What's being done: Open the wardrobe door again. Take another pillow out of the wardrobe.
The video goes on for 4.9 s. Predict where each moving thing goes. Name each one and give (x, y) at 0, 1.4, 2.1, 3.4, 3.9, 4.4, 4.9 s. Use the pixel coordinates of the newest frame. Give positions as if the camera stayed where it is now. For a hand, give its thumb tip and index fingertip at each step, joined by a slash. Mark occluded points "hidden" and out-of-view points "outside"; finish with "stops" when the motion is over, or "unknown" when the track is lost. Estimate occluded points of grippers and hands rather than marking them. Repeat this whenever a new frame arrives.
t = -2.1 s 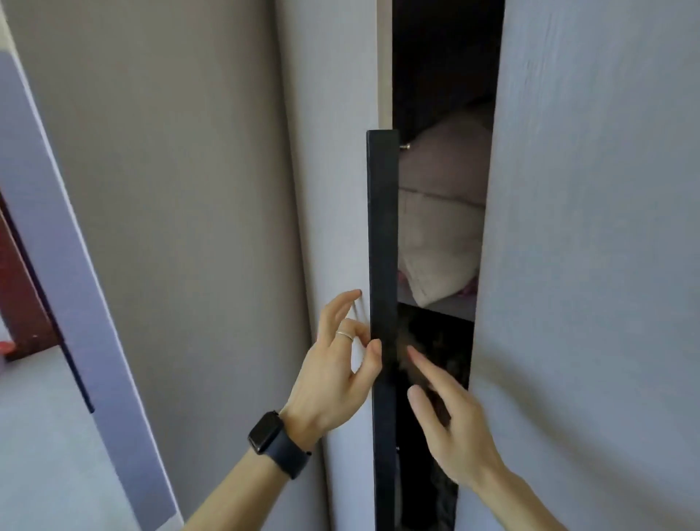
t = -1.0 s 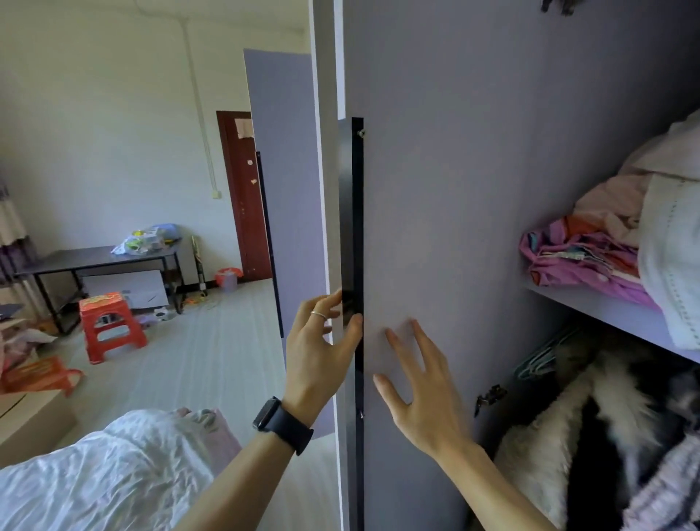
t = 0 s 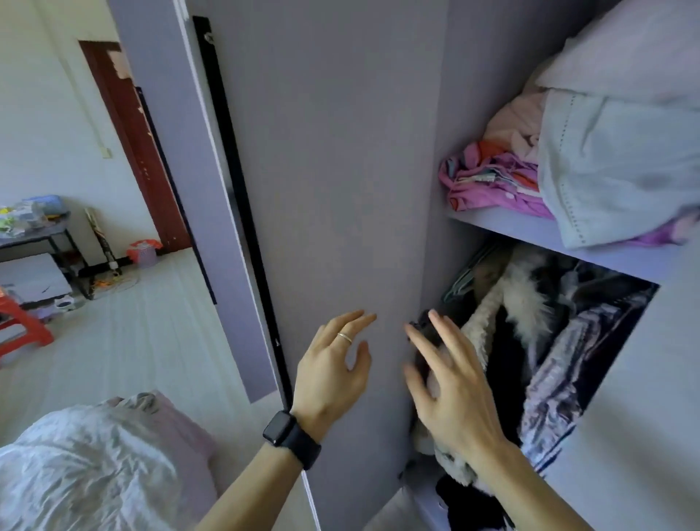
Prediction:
plain wardrobe door without handle: (634, 416) outside outside hidden hidden hidden hidden
left hand: (363, 344)/(373, 312) (657, 344)/(669, 316) outside outside (668, 456)/outside outside outside
right hand: (408, 365)/(409, 326) outside outside unknown

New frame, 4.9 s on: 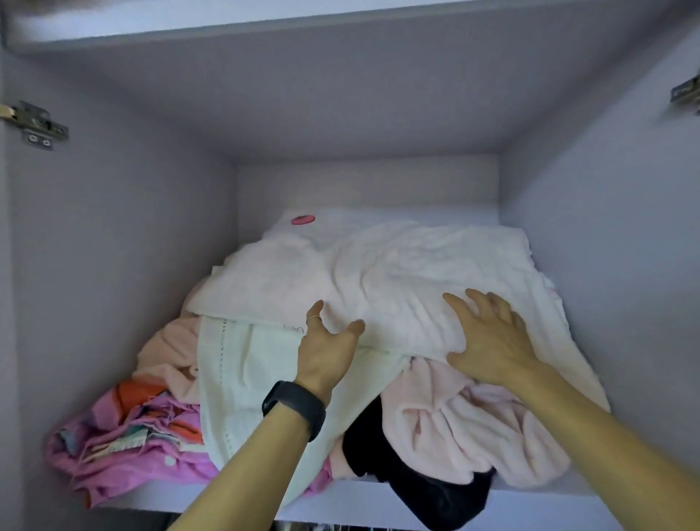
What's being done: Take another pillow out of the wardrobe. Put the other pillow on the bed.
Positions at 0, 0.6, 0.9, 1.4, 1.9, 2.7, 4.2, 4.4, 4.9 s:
pale pink pillow with strawberry patch: (388, 279) (378, 271) (393, 300) (382, 388) (354, 371) (303, 391) hidden hidden hidden
left hand: (359, 320)/(322, 298) (399, 281)/(325, 283) (333, 301)/(268, 273) (231, 382)/(195, 349) (278, 316)/(202, 315) (257, 353)/(154, 296) unknown
right hand: (442, 351)/(448, 291) (456, 316)/(446, 284) (412, 410)/(406, 359) (289, 412)/(293, 377) (367, 269)/(389, 263) (367, 337)/(437, 251) unknown

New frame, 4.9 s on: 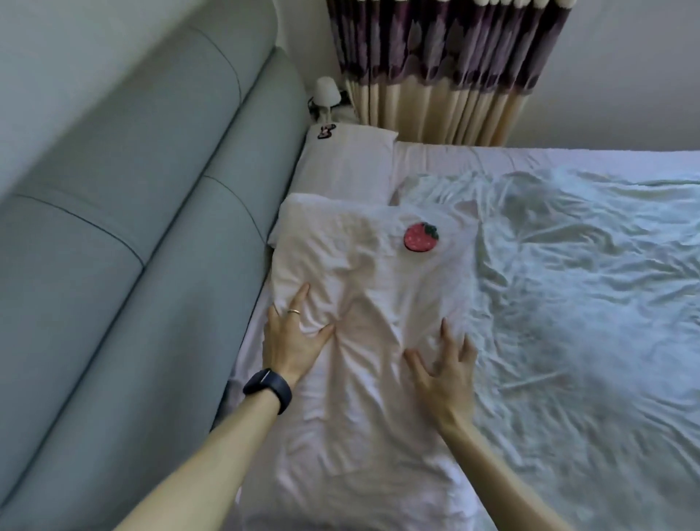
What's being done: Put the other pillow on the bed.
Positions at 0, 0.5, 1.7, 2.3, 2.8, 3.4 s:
pale pink pillow with strawberry patch: (366, 361) (313, 355) (305, 355) (293, 356) (293, 353) (294, 360)
left hand: (336, 322)/(305, 281) (288, 330)/(266, 299) (279, 352)/(265, 331) (252, 349)/(235, 338) (297, 388)/(278, 362) (315, 367)/(303, 344)
right hand: (408, 352)/(445, 318) (342, 359)/(367, 328) (313, 363)/(327, 337) (296, 385)/(329, 351) (301, 426)/(317, 385) (346, 386)/(344, 371)

